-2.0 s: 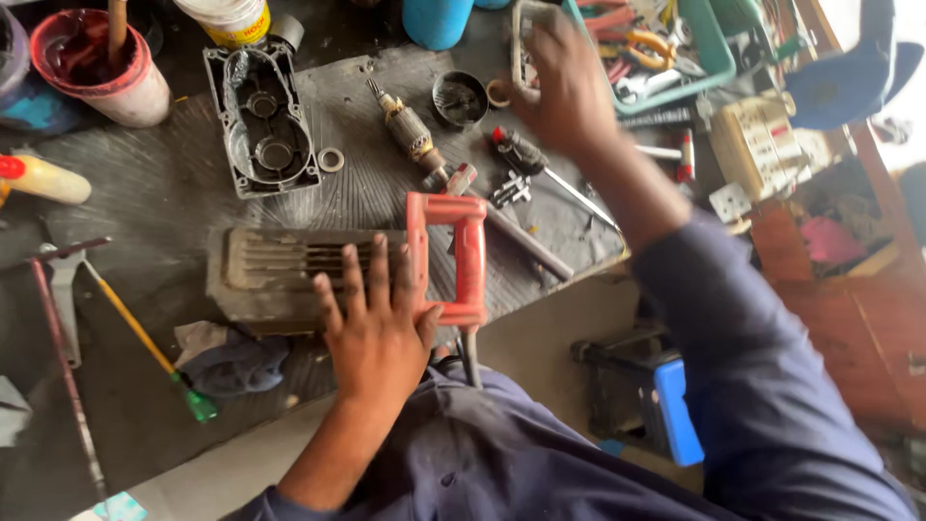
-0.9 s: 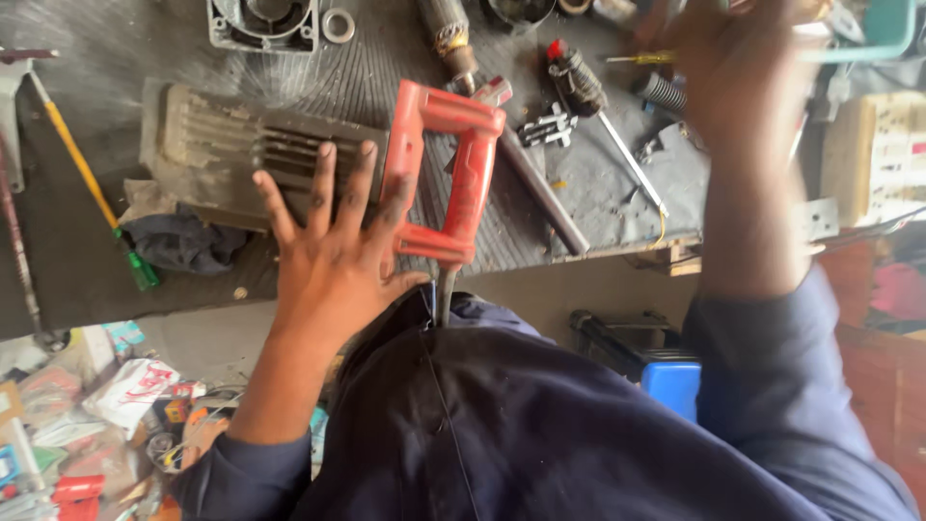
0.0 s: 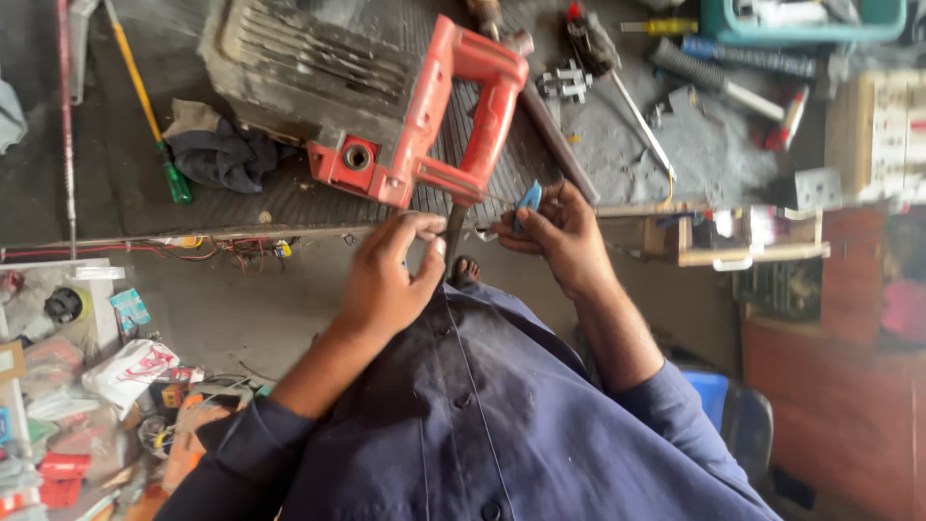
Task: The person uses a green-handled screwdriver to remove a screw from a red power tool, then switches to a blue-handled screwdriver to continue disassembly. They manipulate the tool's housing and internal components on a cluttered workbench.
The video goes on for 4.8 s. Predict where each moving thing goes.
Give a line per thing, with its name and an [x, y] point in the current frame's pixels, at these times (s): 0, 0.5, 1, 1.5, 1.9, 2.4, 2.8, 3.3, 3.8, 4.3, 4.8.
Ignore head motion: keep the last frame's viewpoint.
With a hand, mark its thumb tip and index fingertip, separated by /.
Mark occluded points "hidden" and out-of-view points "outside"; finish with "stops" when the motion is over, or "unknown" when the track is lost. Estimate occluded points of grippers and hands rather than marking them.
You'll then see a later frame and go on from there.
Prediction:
blue T-handle screwdriver: [527, 205] [520, 199] [525, 202] [524, 195] [519, 218] [502, 199] [520, 207] [526, 184] [523, 182] [524, 202] [519, 196]
left hand: [435, 248]/[431, 218] [449, 196]/[455, 207] [455, 215]/[447, 210] [482, 179]/[487, 149] [479, 173]/[500, 113] [466, 242]/[462, 212] [464, 222]/[439, 185] [464, 212]/[452, 173] [458, 204]/[458, 162] [457, 189]/[453, 167] [472, 224]/[482, 174]
right hand: [524, 211]/[531, 201] [523, 197]/[522, 197] [523, 216]/[533, 201] [512, 202]/[510, 196] [488, 224]/[509, 219] [504, 219]/[520, 220] [521, 187]/[528, 219] [518, 164]/[536, 196] [512, 161]/[533, 195] [489, 187]/[508, 210] [517, 206]/[502, 182]

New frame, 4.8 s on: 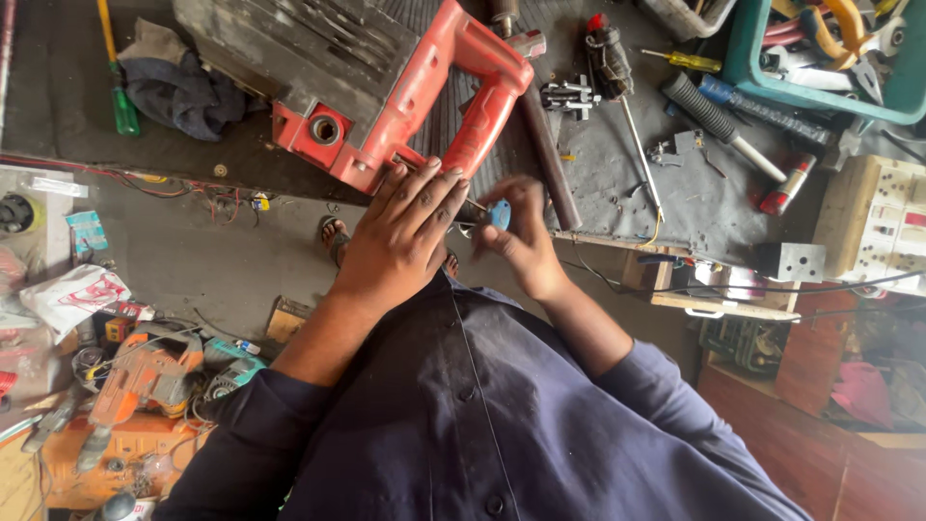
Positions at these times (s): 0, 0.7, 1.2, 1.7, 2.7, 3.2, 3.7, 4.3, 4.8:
red and grey power tool: [359, 78] [360, 83] [383, 80] [384, 77] [358, 73] stops
left hand: [443, 232]/[462, 183] [444, 223]/[470, 182] [446, 219]/[467, 185] [443, 212]/[462, 177] [451, 218]/[469, 176] [474, 208]/[467, 207] [473, 195]/[485, 174] [477, 186]/[476, 179] [473, 197]/[462, 200]
right hand: [493, 225]/[486, 194] [482, 226]/[488, 194] [545, 234]/[558, 181] [859, 222]/outside [503, 220]/[513, 194] [519, 236]/[520, 222] [503, 227]/[507, 202] [518, 213]/[518, 187] [484, 258]/[534, 184]

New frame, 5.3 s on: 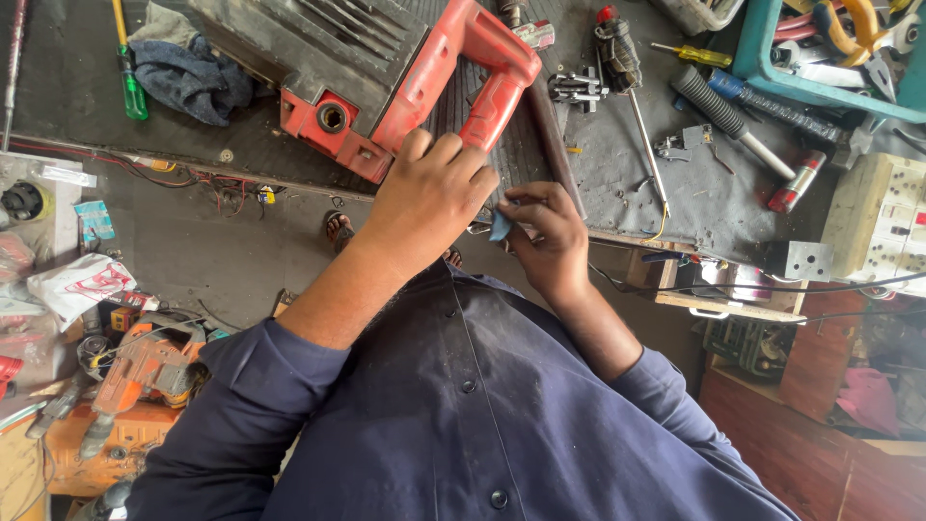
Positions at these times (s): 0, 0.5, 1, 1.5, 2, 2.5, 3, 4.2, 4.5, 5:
red and grey power tool: [368, 67] [359, 60] [345, 54] [353, 48] [361, 59] [363, 63] [363, 61] [370, 71] stops
blue T-handle screwdriver: [501, 224] [505, 211] [503, 221] [512, 212] [509, 206] [510, 206] [508, 208] [499, 224] [502, 224] [507, 219]
left hand: [481, 188]/[479, 186] [476, 190]/[466, 195] [466, 193]/[459, 197] [470, 181]/[471, 182] [479, 194]/[479, 188] [473, 187]/[466, 192] [476, 198]/[480, 184] [471, 190]/[469, 225] [472, 190]/[463, 230] [468, 187]/[481, 208]
right hand: [507, 223]/[505, 208] [540, 193]/[552, 170] [515, 208]/[519, 196] [546, 197]/[541, 170] [506, 223]/[491, 208] [547, 207]/[558, 161] [525, 206]/[512, 195] [521, 228]/[507, 222] [541, 206]/[515, 207] [514, 218]/[517, 208]

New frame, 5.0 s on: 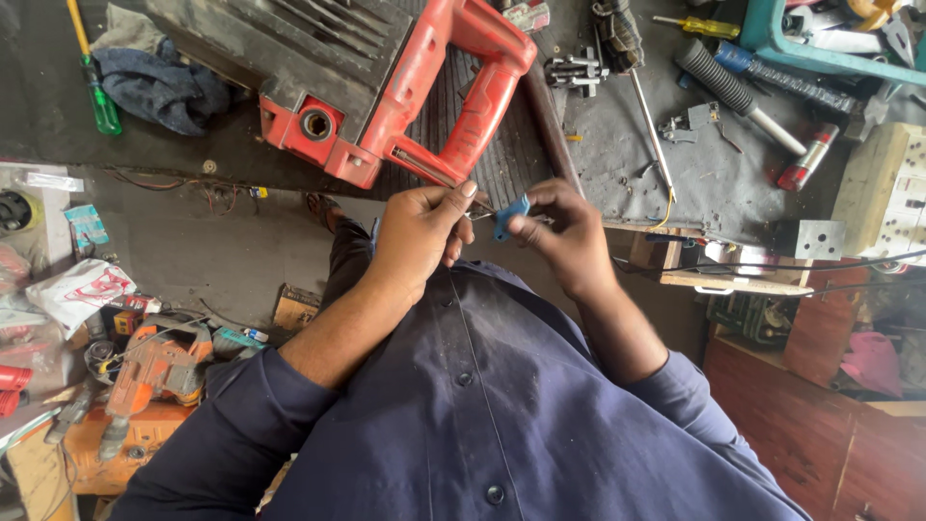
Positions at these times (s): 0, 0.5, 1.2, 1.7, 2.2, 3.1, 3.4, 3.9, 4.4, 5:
blue T-handle screwdriver: [511, 217] [515, 209] [515, 213] [517, 213] [507, 233] [504, 243] [465, 238] [414, 261] [497, 240] [509, 236]
left hand: [468, 186]/[483, 206] [461, 182]/[485, 194] [465, 184]/[485, 193] [468, 187]/[486, 194] [464, 188]/[485, 199] [466, 199]/[489, 211] [440, 190]/[458, 216] [378, 199]/[408, 212] [454, 200]/[457, 224] [466, 190]/[468, 224]
right hand: [518, 216]/[520, 204] [530, 238]/[502, 225] [551, 226]/[516, 228] [564, 220]/[504, 222] [515, 242]/[508, 213] [470, 177]/[470, 161] [472, 170]/[476, 153] [494, 171]/[512, 152] [505, 237]/[493, 224] [515, 234]/[503, 217]

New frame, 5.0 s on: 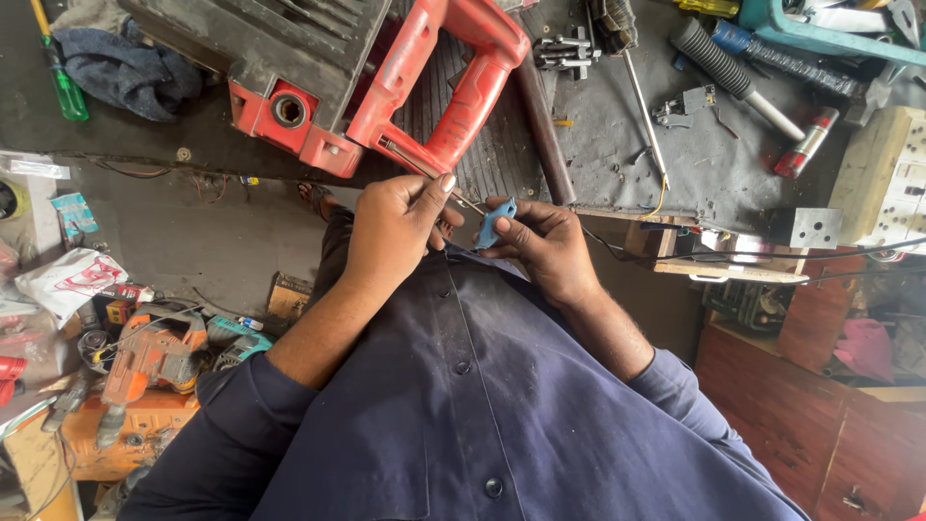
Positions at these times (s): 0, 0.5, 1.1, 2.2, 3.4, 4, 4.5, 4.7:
red and grey power tool: [336, 61] [338, 59] [339, 63] [337, 60] [329, 62] [310, 53] [273, 11] [272, 12]
blue T-handle screwdriver: [495, 224] [496, 215] hidden [497, 222] [505, 232] [137, 125] [198, 15] [214, 24]
left hand: [448, 177]/[452, 212] [462, 192]/[456, 202] [477, 196]/[473, 197] [476, 176]/[470, 184] [459, 208]/[458, 205] [214, 92]/[233, 72] [260, 21]/[293, 20] [286, 38]/[311, 42]
right hand: [501, 222]/[490, 205] [490, 226]/[490, 205] [473, 257]/[513, 205] [515, 220]/[506, 195] [506, 162]/[518, 135] [410, 173]/[401, 149] [402, 151]/[373, 143] [409, 158]/[394, 141]

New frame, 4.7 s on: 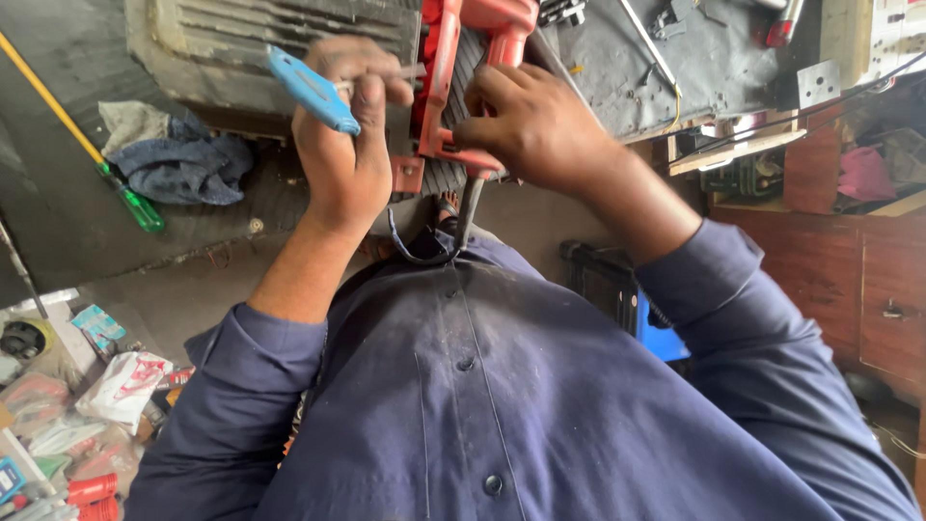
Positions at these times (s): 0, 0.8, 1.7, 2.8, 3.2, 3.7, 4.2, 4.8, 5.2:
red and grey power tool: [347, 61] [389, 74] [399, 73] [413, 78] [414, 77] [415, 80] stops
blue T-handle screwdriver: [313, 90] [411, 215] [530, 226] [531, 178] [523, 166] [548, 173] [550, 168] [560, 168] [560, 169]
left hand: [378, 79]/[390, 74] [441, 168]/[437, 159] [510, 188]/[519, 163] [476, 175]/[455, 151] [474, 176]/[460, 151] [474, 175]/[461, 148] [477, 178]/[456, 147] stops
right hand: [477, 147]/[461, 137] [468, 167]/[470, 146] [536, 170]/[524, 145] [518, 168]/[510, 167] [519, 164]/[514, 161] [520, 164]/[510, 167] [522, 164]/[511, 161] [514, 172]/[523, 160] [524, 164]/[515, 160]

